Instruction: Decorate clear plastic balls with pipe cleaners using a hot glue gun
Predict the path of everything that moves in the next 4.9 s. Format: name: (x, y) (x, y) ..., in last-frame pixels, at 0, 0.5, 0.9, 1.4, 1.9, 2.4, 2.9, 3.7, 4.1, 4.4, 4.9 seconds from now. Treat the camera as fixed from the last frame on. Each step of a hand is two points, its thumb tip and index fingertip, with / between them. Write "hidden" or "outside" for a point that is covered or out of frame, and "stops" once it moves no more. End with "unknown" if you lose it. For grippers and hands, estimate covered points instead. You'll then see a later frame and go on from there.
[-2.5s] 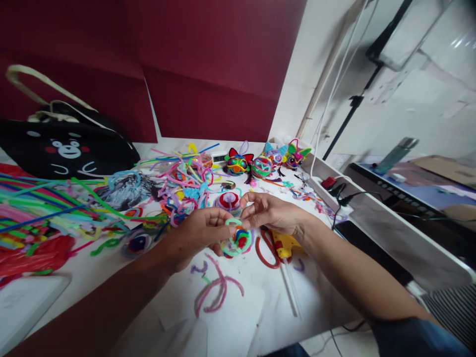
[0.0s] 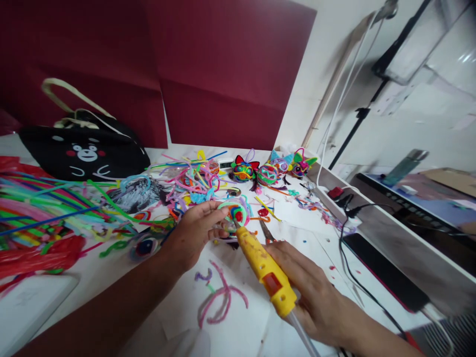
clear ball with green pipe cleaner face: (234, 216) (233, 217) (233, 218) (233, 218) (233, 218) (234, 219) (232, 219) (236, 224) (242, 238) stops
yellow hot glue gun: (266, 270) (262, 269) (259, 268) (256, 270) (258, 270) (259, 272) (280, 270) (274, 263) (276, 267) stops
left hand: (234, 210)/(227, 210) (234, 212)/(229, 210) (234, 212)/(230, 213) (233, 213)/(230, 214) (233, 214)/(227, 215) (234, 214)/(228, 214) (233, 212)/(229, 212) (240, 217)/(235, 218) (246, 228)/(240, 229) (246, 232)/(241, 230) (247, 241)/(244, 228)
right hand: (275, 295)/(262, 254) (268, 295)/(257, 253) (268, 293)/(255, 253) (272, 290)/(255, 254) (277, 290)/(260, 255) (276, 293)/(260, 256) (297, 290)/(283, 256) (279, 251)/(270, 231) (244, 227)/(245, 216) (243, 231)/(245, 215) (244, 227)/(247, 213)

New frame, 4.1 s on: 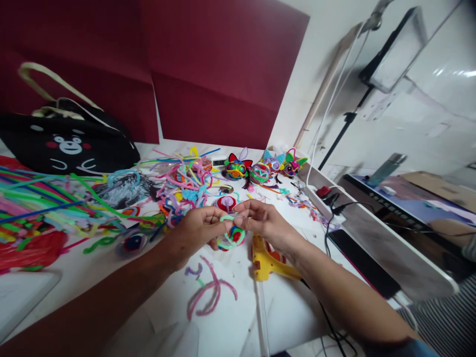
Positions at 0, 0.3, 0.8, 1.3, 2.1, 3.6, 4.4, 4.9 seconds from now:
clear ball with green pipe cleaner face: (232, 233) (231, 234) (233, 232) (232, 233) (232, 233) (237, 237) (243, 225) (236, 231)
left hand: (236, 223)/(231, 224) (236, 227)/(231, 225) (237, 235)/(235, 223) (236, 235)/(232, 224) (236, 235)/(233, 226) (235, 216)/(235, 226) (236, 244)/(233, 218) (227, 249)/(224, 242)
right hand: (234, 222)/(236, 212) (233, 225)/(235, 211) (234, 221)/(238, 209) (233, 228)/(238, 210) (241, 213)/(240, 211) (255, 219)/(249, 224) (262, 216)/(262, 218) (257, 217)/(256, 222)

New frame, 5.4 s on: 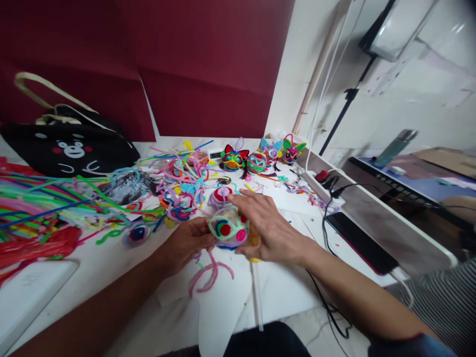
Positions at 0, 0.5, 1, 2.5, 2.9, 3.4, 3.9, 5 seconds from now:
clear ball with green pipe cleaner face: (230, 227) (227, 231) (222, 247) (223, 241) stops
longer orange pipe cleaner: hidden hidden (243, 208) hidden hidden (260, 197) (260, 211) hidden
left hand: (219, 238)/(220, 232) (211, 243)/(217, 231) (135, 194)/(136, 190) (186, 212)/(190, 212) (189, 214)/(192, 215) (215, 212)/(220, 213) (241, 217)/(240, 217) (245, 211)/(233, 216)
right hand: (238, 254)/(228, 201) (236, 245)/(218, 209) (231, 262)/(208, 224) (248, 202)/(247, 203) (246, 201)/(244, 203) (261, 190)/(258, 187) (269, 196)/(266, 194) (249, 211)/(245, 215)

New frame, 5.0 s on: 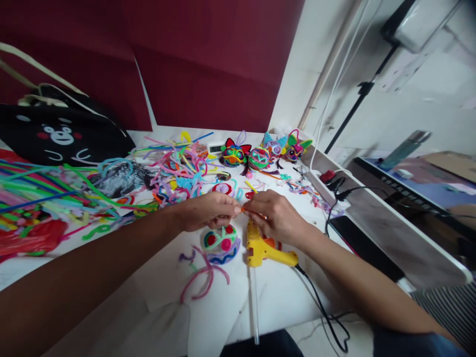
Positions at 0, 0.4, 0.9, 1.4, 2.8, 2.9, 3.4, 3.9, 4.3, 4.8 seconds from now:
short orange pipe cleaner snippet: (243, 210) (235, 210) (230, 214) hidden (245, 214) (246, 215) (229, 227) (220, 234) hidden hidden
left hand: (245, 212)/(231, 217) (235, 213)/(231, 215) (220, 217)/(222, 220) (221, 220)/(221, 225) (217, 262)/(216, 233) (217, 261)/(216, 231) (222, 256)/(223, 228) (219, 256)/(225, 227) stops
right hand: (249, 212)/(244, 216) (239, 213)/(240, 219) (233, 220)/(231, 227) (229, 221)/(228, 226) (245, 214)/(241, 218) (245, 214)/(240, 217) (232, 224)/(224, 228) (228, 230)/(216, 234) (228, 234)/(215, 234) (232, 239)/(220, 234)

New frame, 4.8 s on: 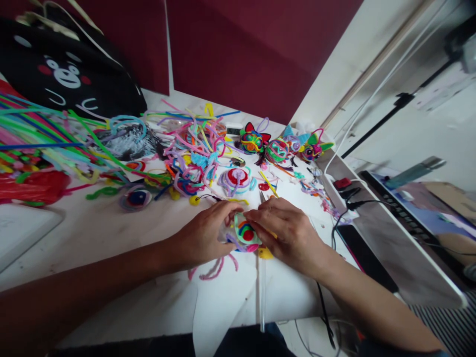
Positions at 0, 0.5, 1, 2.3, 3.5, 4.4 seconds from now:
longer orange pipe cleaner: hidden hidden hidden (275, 203) (284, 190) (265, 199)
left hand: (231, 244)/(244, 213) (232, 243)/(245, 214) (230, 243)/(244, 214) (230, 235)/(233, 209) (225, 207)/(230, 203) (264, 208)/(254, 220)
right hand: (256, 227)/(244, 219) (262, 229)/(247, 224) (251, 223)/(247, 227) (300, 196)/(295, 197) (280, 194)/(278, 178) (275, 204)/(263, 201)

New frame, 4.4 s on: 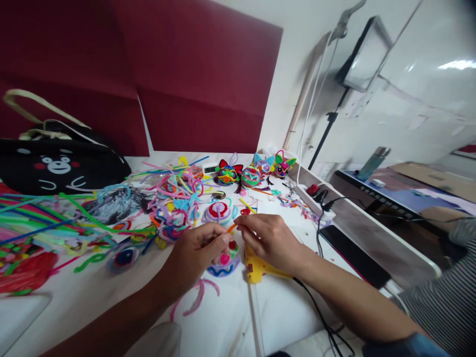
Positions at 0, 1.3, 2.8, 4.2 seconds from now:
longer orange pipe cleaner: (232, 228) (232, 227) (237, 224) (227, 245)
left hand: (233, 236)/(228, 250) (208, 241)/(207, 224) (212, 267)/(211, 229) (215, 283)/(218, 236)
right hand: (242, 231)/(234, 230) (242, 230)/(241, 234) (246, 225)/(244, 230) (236, 244)/(233, 245)

